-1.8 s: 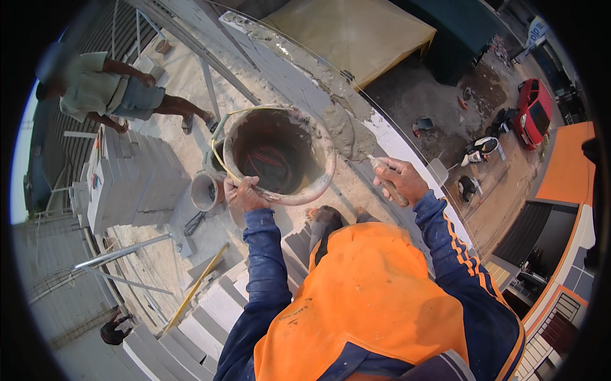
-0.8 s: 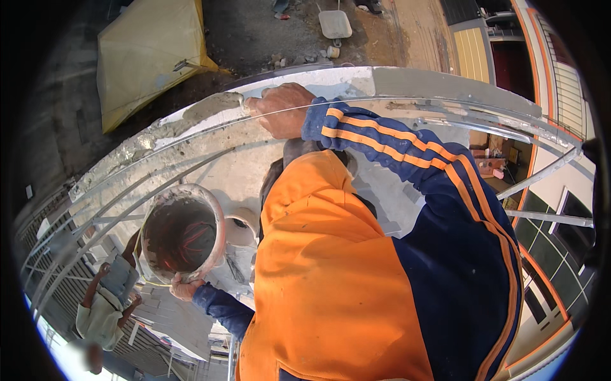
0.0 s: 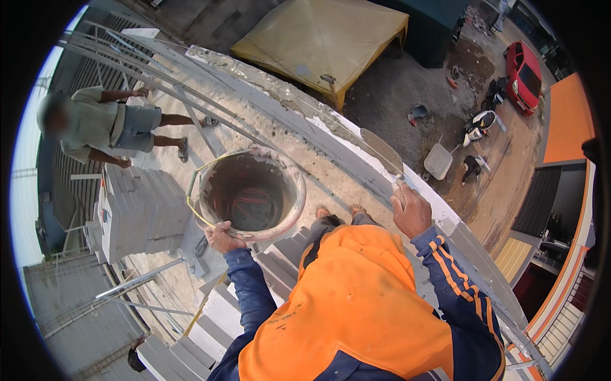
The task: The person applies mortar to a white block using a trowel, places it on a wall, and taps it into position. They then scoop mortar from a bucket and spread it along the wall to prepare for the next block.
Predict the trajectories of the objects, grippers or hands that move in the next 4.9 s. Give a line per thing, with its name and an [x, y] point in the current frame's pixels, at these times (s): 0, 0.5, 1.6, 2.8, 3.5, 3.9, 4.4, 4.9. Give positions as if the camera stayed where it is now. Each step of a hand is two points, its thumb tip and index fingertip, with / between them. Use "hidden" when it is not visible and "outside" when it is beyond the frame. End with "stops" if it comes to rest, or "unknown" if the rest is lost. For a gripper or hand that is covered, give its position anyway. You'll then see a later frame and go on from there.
mortar-stained bucket with yellow handle: [251, 193] [241, 204] [332, 210] [328, 223] [335, 232] [312, 220] [305, 230] [307, 227]
trowel with wooden handle: [391, 167] [344, 129] [360, 192] [357, 221] [332, 249] [346, 235] [418, 183] [447, 227]
left hand: [224, 223]/[215, 227] [219, 231]/[212, 236] [303, 240]/[292, 239] [314, 249]/[302, 250] [305, 267]/[285, 252] [283, 250]/[270, 257] [277, 256]/[269, 261] [278, 254]/[267, 256]
right hand: [393, 199]/[399, 181] [342, 154]/[350, 136] [372, 222]/[367, 200] [372, 232]/[360, 217] [346, 257]/[344, 255] [379, 243]/[365, 239] [425, 210]/[426, 193] [447, 251]/[452, 235]

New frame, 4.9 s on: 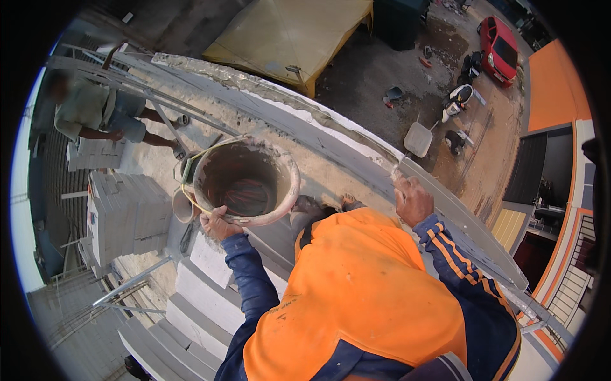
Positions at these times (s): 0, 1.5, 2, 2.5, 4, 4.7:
mortar-stained bucket with yellow handle: [245, 182] [251, 165] [256, 172] [248, 171] [189, 136] [235, 157]
trowel with wooden handle: [391, 167] [285, 177] [263, 138] [268, 184] [312, 145] [297, 194]
left hand: [221, 209]/[212, 212] [235, 194]/[224, 198] [245, 187]/[233, 193] [218, 197]/[203, 188] [167, 170]/[159, 178] [212, 180]/[203, 186]
right hand: [397, 193]/[399, 175] [304, 188]/[288, 171] [296, 156]/[279, 142] [282, 190]/[292, 192] [339, 177]/[332, 160] [338, 186]/[320, 187]

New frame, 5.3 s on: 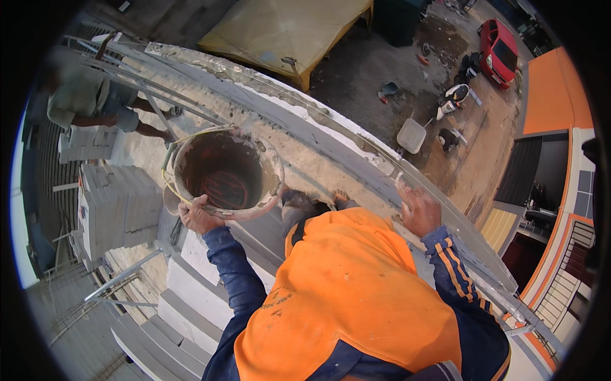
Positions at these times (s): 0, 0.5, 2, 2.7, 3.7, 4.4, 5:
mortar-stained bucket with yellow handle: [227, 173] [228, 173] [219, 168] [202, 185] [180, 208] [184, 212] [176, 210]
trowel with wooden handle: [393, 172] [359, 150] [239, 152] [223, 165] [241, 179] [201, 202] [373, 163]
left hand: [201, 197]/[193, 207] [207, 201]/[197, 209] [189, 209]/[177, 211] [192, 214]/[183, 222] [206, 210]/[197, 206] [189, 238]/[187, 251] [160, 252]/[158, 250]
right hand: [406, 207]/[401, 183] [374, 175]/[372, 162] [282, 182]/[262, 159] [269, 186]/[245, 176] [250, 188]/[238, 179] [229, 187]/[224, 197] [390, 197]/[386, 179]

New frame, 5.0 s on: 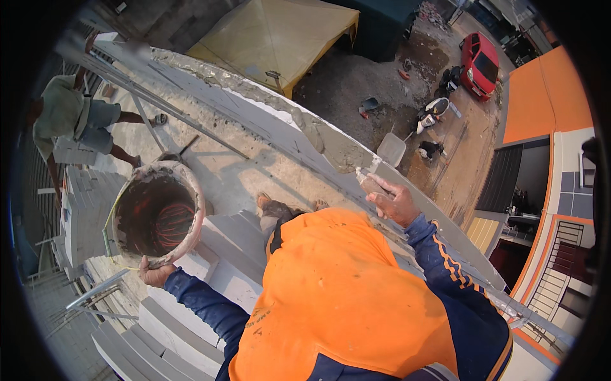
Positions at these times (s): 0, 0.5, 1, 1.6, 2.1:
mortar-stained bucket with yellow handle: [158, 214] [158, 206] [153, 215] [116, 218] [126, 193]
trowel with wooden handle: [355, 166] [408, 211] [308, 153] [235, 179] [205, 212]
left hand: [141, 257]/[139, 255] [136, 244]/[134, 243] [144, 243]/[144, 255] [116, 239]/[116, 252] [124, 223]/[121, 234]
right hand: [373, 198]/[368, 181] [416, 246]/[420, 227] [336, 203]/[333, 178] [268, 197]/[247, 181] [228, 185]/[228, 197]

